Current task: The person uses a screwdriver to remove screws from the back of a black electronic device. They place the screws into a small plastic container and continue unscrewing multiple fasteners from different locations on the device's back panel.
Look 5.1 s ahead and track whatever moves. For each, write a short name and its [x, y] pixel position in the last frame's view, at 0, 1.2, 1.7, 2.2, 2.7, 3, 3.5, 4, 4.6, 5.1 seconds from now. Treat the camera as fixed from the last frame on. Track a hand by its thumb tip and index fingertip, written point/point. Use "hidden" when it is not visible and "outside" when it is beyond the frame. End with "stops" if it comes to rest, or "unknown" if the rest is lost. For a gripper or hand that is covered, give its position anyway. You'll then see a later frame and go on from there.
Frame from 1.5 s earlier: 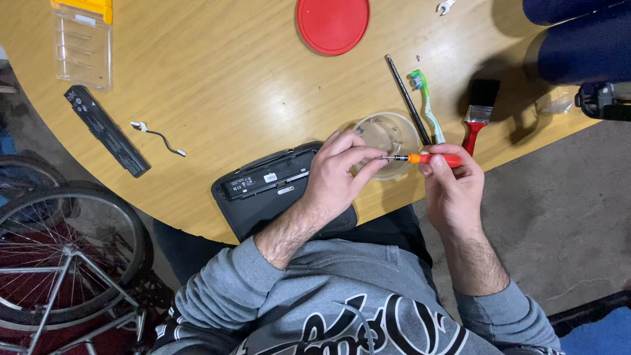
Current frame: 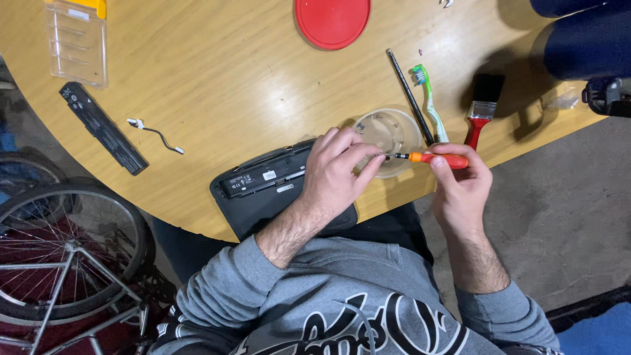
orange and red screwdriver: [429, 158] [427, 160] [426, 161] [427, 162] [430, 163] [425, 163] [427, 166] [404, 224] [374, 245] [372, 238]
left hand: [379, 156]/[377, 153] [379, 159]/[376, 155] [383, 160]/[382, 155] [381, 159]/[377, 156] [382, 160]/[377, 158] [383, 161]/[377, 158] [377, 165]/[376, 153] [333, 223]/[336, 212] [338, 236]/[348, 231] [339, 235]/[350, 229]
right hand: [432, 156]/[436, 151] [429, 159]/[433, 155] [428, 159]/[433, 156] [431, 160]/[438, 157] [434, 160]/[439, 157] [429, 161]/[436, 158] [431, 162]/[436, 161] [407, 224]/[409, 221] [371, 246]/[373, 244] [368, 239]/[371, 238]

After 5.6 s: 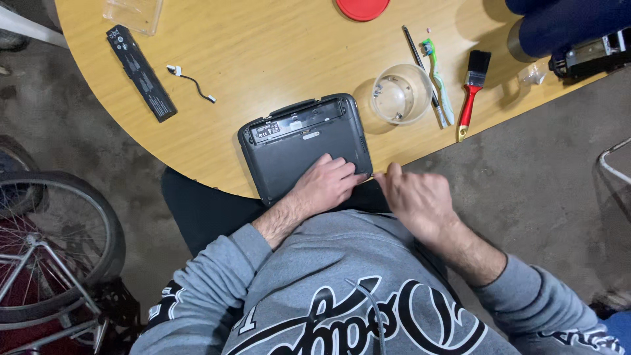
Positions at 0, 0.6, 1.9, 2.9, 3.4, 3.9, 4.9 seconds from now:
orange and red screwdriver: [380, 177] [379, 178] [377, 178] [376, 174] [369, 187] [377, 176] [378, 175]
left hand: [358, 185]/[359, 180] [383, 182]/[375, 170] [382, 183]/[368, 176] [380, 176]/[366, 175] [373, 180]/[371, 174] [366, 187]/[377, 152] [368, 185]/[375, 153]
right hand: [381, 179]/[397, 185] [381, 189]/[394, 180] [382, 190]/[387, 181] [383, 180]/[388, 179] [362, 196]/[369, 181] [391, 186]/[392, 182] [386, 182]/[390, 179]

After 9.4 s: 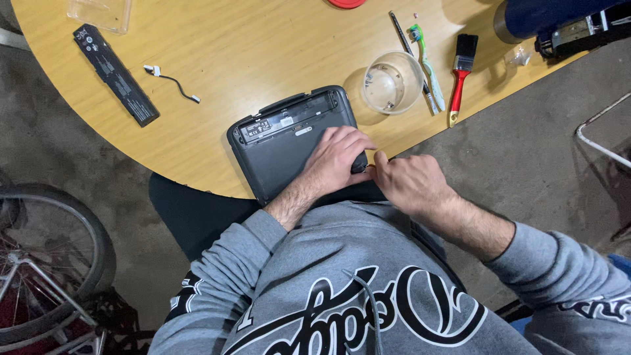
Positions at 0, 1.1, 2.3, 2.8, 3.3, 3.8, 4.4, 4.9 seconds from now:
orange and red screwdriver: [373, 166] [368, 168] [370, 169] [400, 165] [390, 169] [419, 129] [403, 97] [397, 96]
left hand: [370, 178]/[372, 149] [376, 171]/[366, 169] [377, 174]/[365, 164] [373, 167]/[368, 165] [362, 170]/[365, 179] [361, 149]/[362, 143] [357, 147]/[351, 150] [355, 147]/[349, 151]
right hand: [382, 175]/[386, 166] [378, 177]/[381, 170] [378, 174]/[381, 172] [396, 166]/[405, 165] [388, 172]/[385, 162] [413, 128]/[417, 128] [396, 98]/[402, 91] [392, 98]/[395, 93]

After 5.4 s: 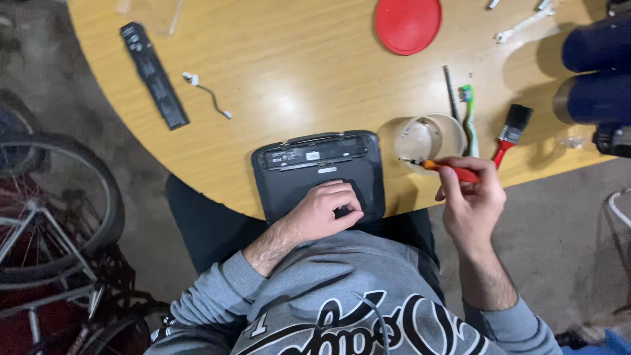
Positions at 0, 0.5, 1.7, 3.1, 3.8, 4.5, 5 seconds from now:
orange and red screwdriver: [442, 169] [314, 154] [298, 151] [298, 149] [294, 155] [288, 158] [265, 159]
left hand: [361, 208]/[358, 212] [265, 169]/[248, 164] [275, 169]/[268, 141] [276, 161]/[270, 142] stops
right hand: [447, 166]/[456, 162] [310, 152]/[318, 148] [295, 151]/[298, 148] [291, 146]/[301, 145] [291, 158]/[286, 156] [285, 159]/[281, 159] [272, 152]/[277, 159]

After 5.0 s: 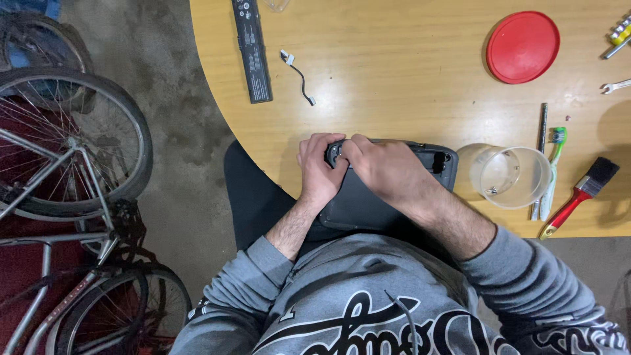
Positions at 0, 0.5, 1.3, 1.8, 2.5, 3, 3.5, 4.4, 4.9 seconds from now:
left hand: [340, 162]/[343, 138] [341, 161]/[343, 139] [343, 160]/[341, 140] [353, 166]/[341, 140] [351, 156]/[347, 149] [358, 161]/[343, 149] [358, 161]/[345, 147] [348, 156]/[338, 141] [346, 155]/[340, 142]
right hand: [355, 149]/[356, 157] [362, 140]/[375, 157] [346, 155]/[357, 158] [359, 153]/[363, 153] [365, 147]/[367, 154] [352, 156]/[364, 156] [358, 155]/[371, 155] [343, 161]/[357, 153] [343, 159]/[357, 156]

